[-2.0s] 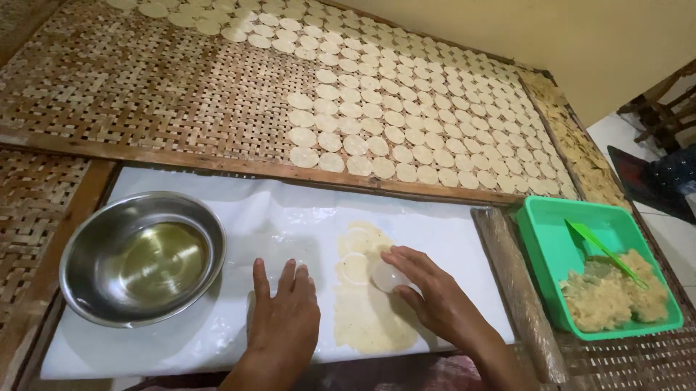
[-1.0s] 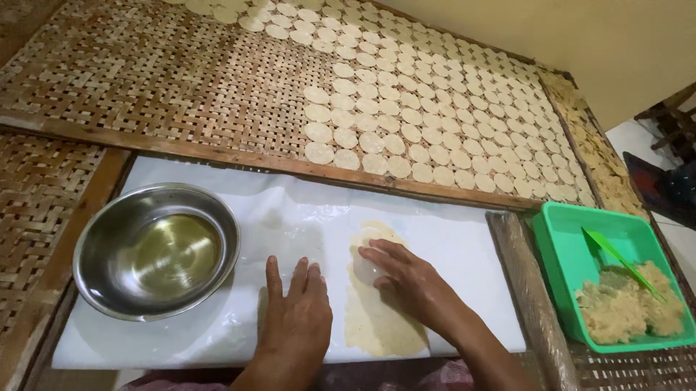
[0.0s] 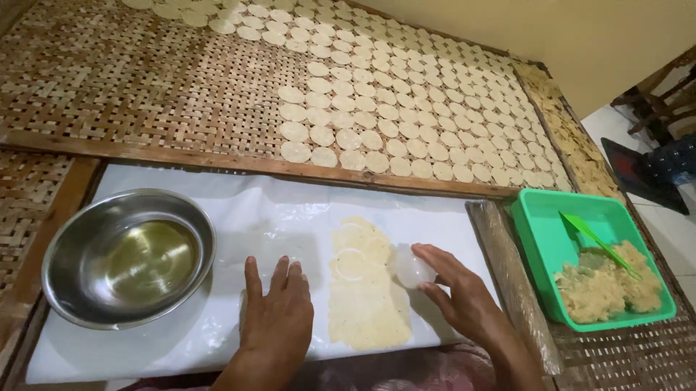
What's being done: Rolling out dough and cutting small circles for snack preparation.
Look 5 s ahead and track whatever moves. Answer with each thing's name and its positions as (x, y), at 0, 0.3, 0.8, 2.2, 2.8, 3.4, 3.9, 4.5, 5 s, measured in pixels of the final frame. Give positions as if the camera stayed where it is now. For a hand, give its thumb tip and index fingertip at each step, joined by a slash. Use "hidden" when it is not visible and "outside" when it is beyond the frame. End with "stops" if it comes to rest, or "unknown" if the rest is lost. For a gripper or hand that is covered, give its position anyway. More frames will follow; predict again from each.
small translucent plastic cup cutter: (413, 268) (398, 280) (378, 282) (388, 279) (389, 277) (388, 278) (414, 262) (422, 305) (394, 315)
left hand: (293, 310)/(297, 274) (290, 313)/(296, 275) (290, 312)/(294, 280) (294, 311)/(298, 275) (292, 311)/(299, 276) (292, 324)/(298, 277) (292, 315)/(299, 274) (288, 311)/(296, 276) (292, 307)/(297, 275)
right hand: (421, 287)/(416, 247) (405, 297)/(396, 259) (386, 301)/(375, 260) (395, 299)/(385, 258) (396, 298)/(381, 256) (391, 297)/(382, 259) (427, 285)/(417, 247) (429, 324)/(424, 283) (404, 337)/(392, 296)

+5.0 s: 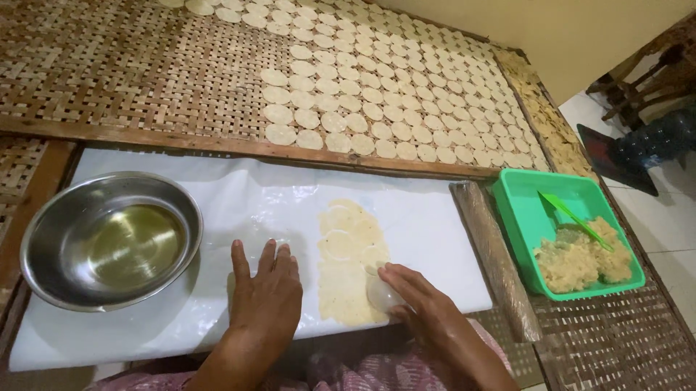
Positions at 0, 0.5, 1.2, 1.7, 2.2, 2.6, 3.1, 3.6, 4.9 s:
small translucent plastic cup cutter: (383, 292) (381, 295) (382, 292) (381, 294) (413, 276) (384, 293) (382, 292) (383, 291) (349, 268)
right hand: (392, 312)/(380, 273) (400, 307)/(379, 277) (395, 311)/(378, 274) (392, 310)/(378, 275) (425, 291)/(420, 248) (394, 309)/(383, 272) (392, 311)/(380, 272) (390, 310)/(379, 270) (358, 285)/(346, 246)

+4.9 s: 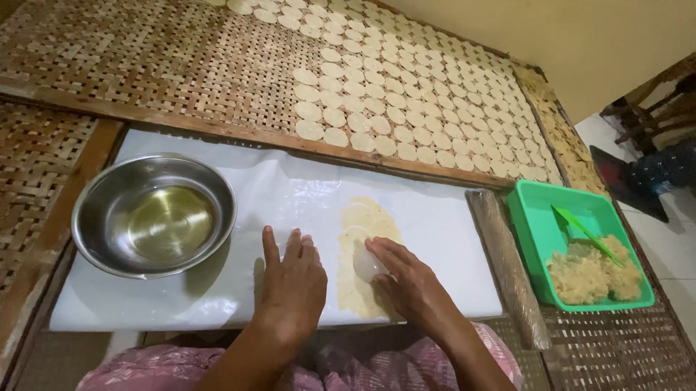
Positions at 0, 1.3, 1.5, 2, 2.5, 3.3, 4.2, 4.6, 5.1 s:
small translucent plastic cup cutter: (369, 264) (380, 257) (376, 260) (362, 266) (364, 266) (368, 269) (403, 290) (373, 299) (369, 292)
right hand: (376, 280)/(367, 242) (389, 259)/(387, 235) (383, 263)/(382, 237) (367, 278)/(368, 241) (367, 280)/(369, 244) (370, 282)/(372, 245) (409, 306)/(406, 265) (378, 320)/(370, 274) (376, 316)/(370, 268)

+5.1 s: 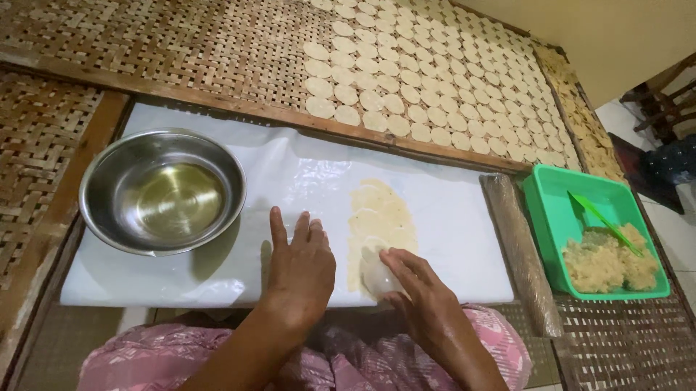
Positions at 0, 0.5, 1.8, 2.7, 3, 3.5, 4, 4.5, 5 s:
small translucent plastic cup cutter: (378, 276) (391, 277) (379, 284) (462, 243) stops
small clump of dough trimmings: hidden hidden hidden hidden (415, 302) (403, 291) (402, 294) (402, 307) (475, 299)
left hand: (317, 261)/(317, 238) (312, 268)/(315, 241) (316, 269)/(317, 243) (306, 277)/(317, 236) (310, 267)/(319, 235) (364, 329)/(360, 293) (361, 326)/(361, 290) (361, 325)/(361, 293) (355, 324)/(361, 296)
right hand: (385, 300)/(380, 252) (400, 295)/(395, 252) (387, 302)/(378, 261) (464, 257)/(472, 221) (464, 268)/(471, 234) (399, 308)/(402, 292) (402, 312)/(404, 301) (410, 325)/(409, 312) (469, 302)/(475, 293)

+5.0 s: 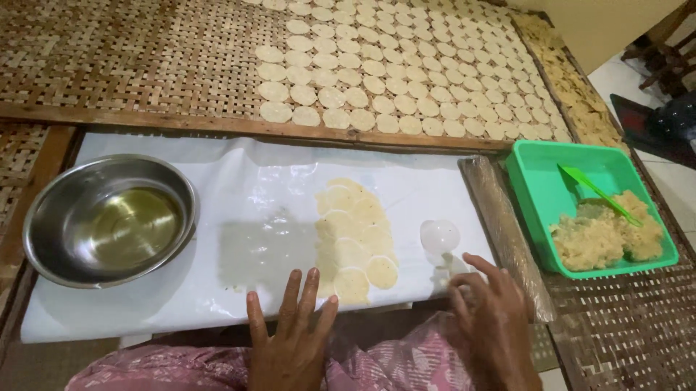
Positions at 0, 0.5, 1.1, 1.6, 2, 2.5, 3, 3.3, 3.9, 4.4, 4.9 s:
small clump of dough trimmings: (457, 291) (401, 199) (360, 172) (344, 176) (368, 183) (357, 187) (409, 182) (397, 189) (397, 193) stops
left hand: (328, 330)/(332, 301) (277, 261)/(305, 216) (292, 219)/(310, 182) (302, 216)/(316, 182) (299, 223)/(308, 190) (294, 226)/(300, 192) (292, 223)/(296, 191) (302, 218)/(320, 182) (296, 236)/(312, 206) (290, 257)/(315, 240) (338, 261)/(321, 218)
right hand: (448, 295)/(454, 285) (406, 191)/(413, 179) (369, 169)/(363, 158) (354, 183)/(330, 171) (384, 182)/(371, 171) (364, 188)/(351, 177) (413, 184)/(414, 174) (410, 190)/(407, 186) (416, 199)/(409, 187) stops

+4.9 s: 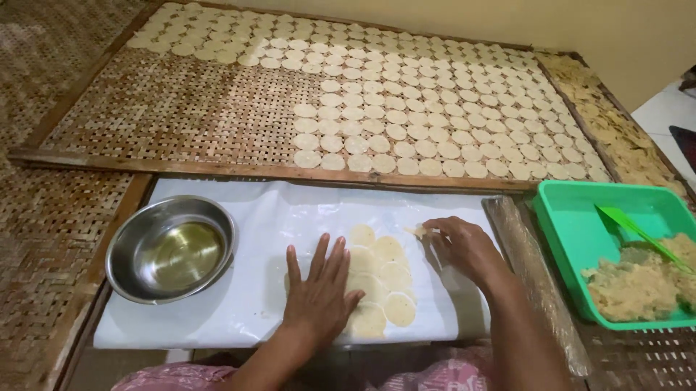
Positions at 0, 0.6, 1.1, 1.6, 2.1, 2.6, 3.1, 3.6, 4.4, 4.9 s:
small clump of dough trimmings: (418, 231) (427, 235) (426, 235) (424, 235) (392, 247) (420, 221) hidden hidden (408, 216) (408, 216)
thin strip of dough trimmings: (344, 308) (346, 310) (348, 321) (354, 341) (378, 251) hidden hidden hidden hidden hidden
left hand: (360, 294)/(345, 253) (335, 298)/(333, 268) (338, 335)/(339, 300) (345, 354)/(346, 335) (389, 272)/(384, 216) (333, 240)/(333, 211) (322, 244)/(323, 218) (325, 249)/(328, 224) (329, 252)/(330, 229) (330, 253)/(331, 230)
right hand: (434, 237)/(428, 225) (437, 237)/(431, 223) (437, 236)/(432, 224) (433, 239)/(427, 218) (404, 248)/(395, 240) (439, 225)/(427, 207) (401, 251)/(376, 239) (392, 252)/(375, 243) (387, 266)/(382, 253) (385, 273)/(388, 268)

